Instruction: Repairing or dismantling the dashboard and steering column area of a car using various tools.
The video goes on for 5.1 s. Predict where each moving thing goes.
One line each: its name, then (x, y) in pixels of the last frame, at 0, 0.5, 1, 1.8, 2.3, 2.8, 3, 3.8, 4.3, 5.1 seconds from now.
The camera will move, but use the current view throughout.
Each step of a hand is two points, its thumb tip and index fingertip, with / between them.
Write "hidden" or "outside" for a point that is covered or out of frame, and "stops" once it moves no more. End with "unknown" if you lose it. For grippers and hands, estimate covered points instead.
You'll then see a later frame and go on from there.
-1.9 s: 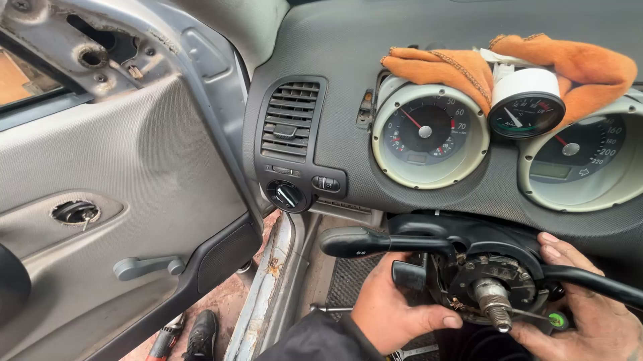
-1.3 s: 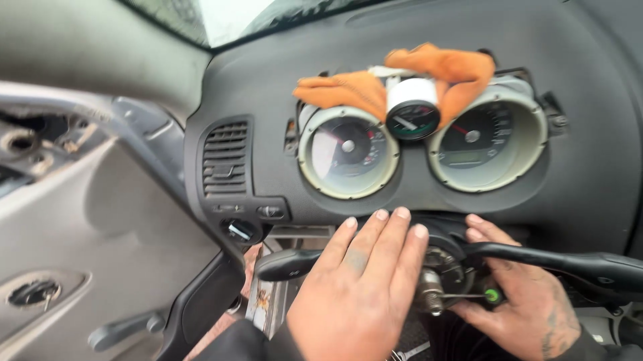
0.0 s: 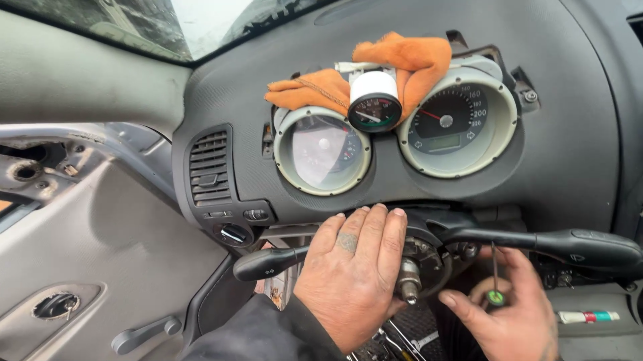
screwdriver with black and green handle: (495, 289) (470, 293) (462, 293) (459, 295) (462, 298) (466, 299) (468, 301) (467, 291) (454, 326) (448, 301)
left hand: (400, 305)/(397, 209) (407, 309)/(398, 213) (417, 315)/(407, 216) (414, 330)/(432, 218) (432, 334)/(433, 229) (450, 310)/(435, 215) (459, 298)/(444, 219) (456, 298)/(471, 225) (469, 305)/(470, 236) (463, 305)/(465, 232)
right hand: (443, 298)/(493, 235) (443, 294)/(475, 234) (441, 283)/(470, 231) (434, 296)/(463, 230) (439, 286)/(463, 236) (441, 287)/(467, 237) (442, 288)/(467, 237) (450, 264)/(475, 223) (467, 284)/(451, 258) (463, 272)/(435, 279)

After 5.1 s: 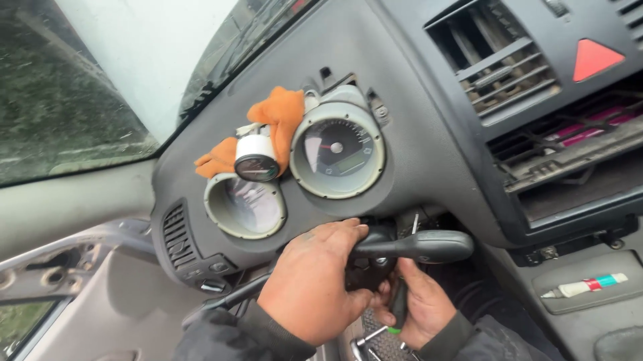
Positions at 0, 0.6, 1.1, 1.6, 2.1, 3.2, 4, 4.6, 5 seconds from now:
screwdriver with black and green handle: (401, 291) (419, 312) (431, 341) (439, 359) (436, 308) (464, 306) (423, 300) (376, 360) (375, 295)
large ratchet wrench with extension and socket: hidden hidden (328, 348) (328, 348) (328, 348) (328, 348) (328, 348) (328, 348) (345, 295)
left hand: (366, 294)/(356, 228) (307, 351)/(274, 254) outside outside outside outside stops
right hand: (409, 260)/(386, 272) (405, 283)/(395, 289) unknown

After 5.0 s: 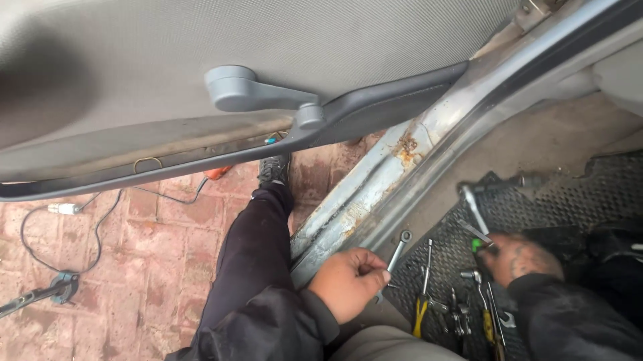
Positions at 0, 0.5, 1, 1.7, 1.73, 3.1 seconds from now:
screwdriver with black and green handle: (482, 238) (457, 302) (553, 306) (455, 293) (451, 293) outside
metal puller tool: (459, 316) (459, 316) (491, 265) (543, 179) stops
left hand: (383, 277)/(380, 272) (383, 278)/(380, 274) (385, 278)/(383, 273) (383, 283)/(380, 278) (383, 283)/(380, 279) (607, 342)/(603, 349)
right hand: (470, 257)/(477, 251) (452, 313)/(460, 300) (541, 273)/(537, 277) (455, 307)/(457, 289) (453, 307)/(455, 290) outside/(575, 343)

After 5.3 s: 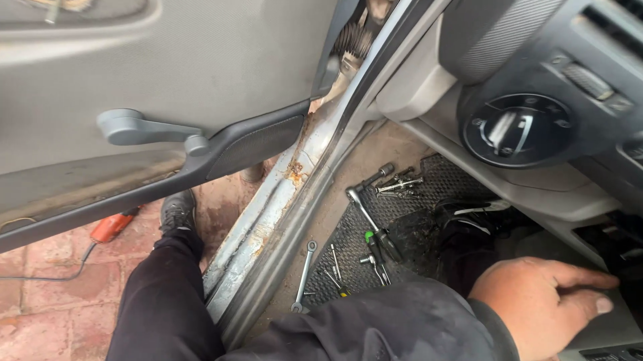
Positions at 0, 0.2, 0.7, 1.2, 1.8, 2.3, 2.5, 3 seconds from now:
left hand: (602, 306)/(608, 291) (601, 317)/(607, 305) unknown

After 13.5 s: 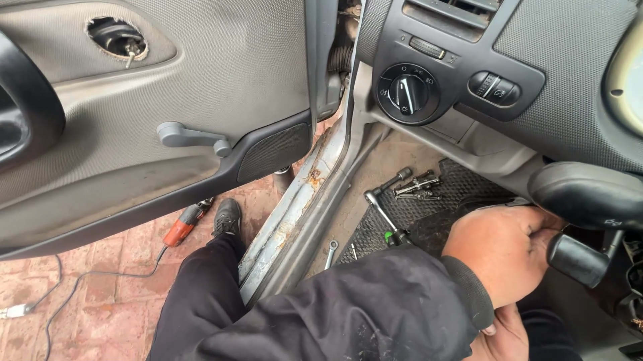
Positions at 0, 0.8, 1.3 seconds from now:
left hand: (555, 234)/(559, 228) (560, 233)/(561, 227) (512, 278)/(517, 262)

